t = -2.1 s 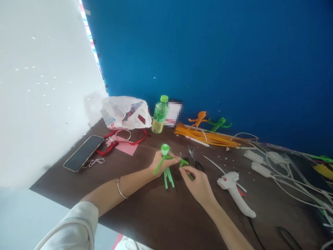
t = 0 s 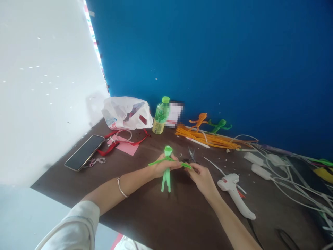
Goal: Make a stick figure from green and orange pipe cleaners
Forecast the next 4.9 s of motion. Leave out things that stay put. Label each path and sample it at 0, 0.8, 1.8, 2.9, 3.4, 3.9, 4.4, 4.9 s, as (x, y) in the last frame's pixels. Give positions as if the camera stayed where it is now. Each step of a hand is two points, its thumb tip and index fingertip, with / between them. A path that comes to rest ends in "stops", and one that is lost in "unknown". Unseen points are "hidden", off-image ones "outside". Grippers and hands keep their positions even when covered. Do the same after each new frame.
right hand: (186, 164)/(184, 170) (192, 163)/(191, 164) (184, 168)/(182, 174) (191, 159)/(190, 163) (181, 165)/(185, 170) (180, 165)/(178, 172) (186, 162)/(188, 169) (182, 161)/(182, 167)

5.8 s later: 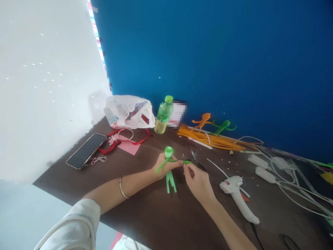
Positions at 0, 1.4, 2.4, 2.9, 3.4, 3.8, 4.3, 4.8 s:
green pipe cleaner stick figure: (169, 163) (171, 164) (170, 164) (171, 165) (177, 161) (179, 161) (184, 159) (189, 169)
left hand: (184, 162)/(176, 162) (186, 167)/(181, 166) (186, 165)/(179, 163) (187, 169)/(181, 167) (185, 162)/(185, 160) (184, 161)/(186, 162) (185, 161)/(184, 163) (188, 168)/(189, 164)
right hand: (184, 166)/(183, 170) (187, 164)/(189, 170) (195, 174)/(183, 169) (189, 167)/(187, 171) (199, 165)/(197, 158) (191, 168)/(190, 165) (203, 168)/(200, 162) (195, 170)/(192, 169)

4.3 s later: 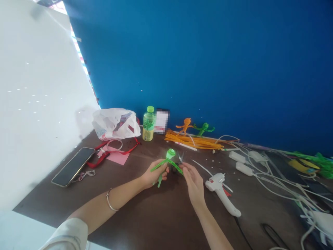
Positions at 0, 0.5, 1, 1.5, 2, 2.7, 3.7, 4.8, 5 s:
green pipe cleaner stick figure: (168, 162) (172, 171) (168, 167) (175, 174) (175, 173) (168, 162) (166, 165) (168, 168) (168, 171)
orange pipe cleaner: hidden hidden hidden hidden hidden hidden (189, 139) (250, 145) (218, 159)
left hand: (167, 164)/(168, 167) (171, 170)/(172, 167) (167, 164)/(168, 166) (174, 174)/(175, 172) (172, 171)/(172, 170) (166, 162)/(165, 166) (165, 158)/(167, 162) (165, 163)/(166, 161) (166, 166)/(168, 163)
right hand: (184, 168)/(182, 164) (177, 172)/(175, 171) (196, 174)/(186, 165) (177, 169)/(173, 168) (177, 170)/(174, 168) (190, 169)/(185, 169) (175, 138)/(176, 139) (192, 144)/(195, 146) (177, 157)/(177, 162)

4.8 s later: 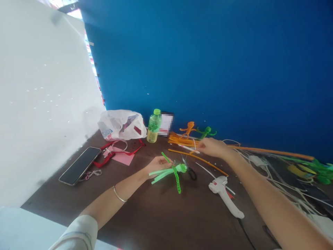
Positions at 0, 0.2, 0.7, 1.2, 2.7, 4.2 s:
orange pipe cleaner: (255, 150) (226, 162) (218, 172) (221, 174) hidden (203, 194)
left hand: (172, 165)/(172, 163) (173, 167)/(174, 165) (174, 168)/(177, 168) (175, 169)/(175, 170) (174, 169)/(173, 172) (175, 172)/(177, 168)
right hand: (197, 147)/(200, 149) (185, 159)/(184, 164) (183, 171)/(185, 174) (185, 170)/(186, 173) (181, 171)/(182, 175) (179, 173)/(179, 176)

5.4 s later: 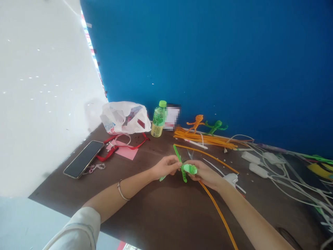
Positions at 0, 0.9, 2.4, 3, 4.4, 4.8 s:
green pipe cleaner stick figure: (183, 167) (180, 165) (176, 168) (180, 191) (184, 163) (183, 166)
orange pipe cleaner: (216, 205) (196, 159) (225, 149) (178, 176) (198, 178) (192, 161)
left hand: (182, 163)/(179, 166) (179, 160)/(175, 163) (179, 160)/(173, 161) (179, 183)/(178, 183) (183, 166)/(185, 167) (184, 167)/(182, 171)
right hand: (185, 167)/(185, 170) (187, 160)/(190, 163) (176, 163)/(174, 165) (179, 171)/(179, 169) (185, 165)/(184, 167) (191, 164)/(187, 164)

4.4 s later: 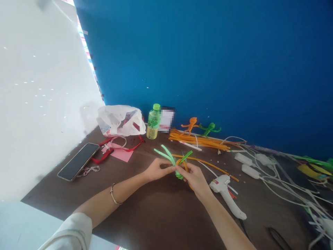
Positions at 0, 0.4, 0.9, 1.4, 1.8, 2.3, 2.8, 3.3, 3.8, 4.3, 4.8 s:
green pipe cleaner stick figure: (176, 165) (175, 167) (173, 167) (172, 165) (170, 164) (171, 165) (172, 167) stops
orange pipe cleaner: (188, 179) (183, 163) (180, 170) (178, 168) (225, 191) (225, 197) (219, 182) (213, 185) (214, 186) (220, 183) (220, 178)
left hand: (175, 167)/(177, 168) (176, 168)/(173, 172) (174, 169)/(174, 173) (174, 165)/(170, 170) (172, 164)/(168, 170) (172, 164)/(167, 170) (173, 167)/(170, 170) stops
right hand: (176, 166)/(176, 168) (182, 165)/(179, 165) (182, 170)/(176, 172) (185, 176)/(180, 176) (183, 172)/(178, 170) (180, 170)/(175, 165) (181, 173)/(175, 169) (180, 172)/(175, 169) (178, 174)/(174, 171) (179, 174)/(174, 173) (182, 175)/(177, 173)

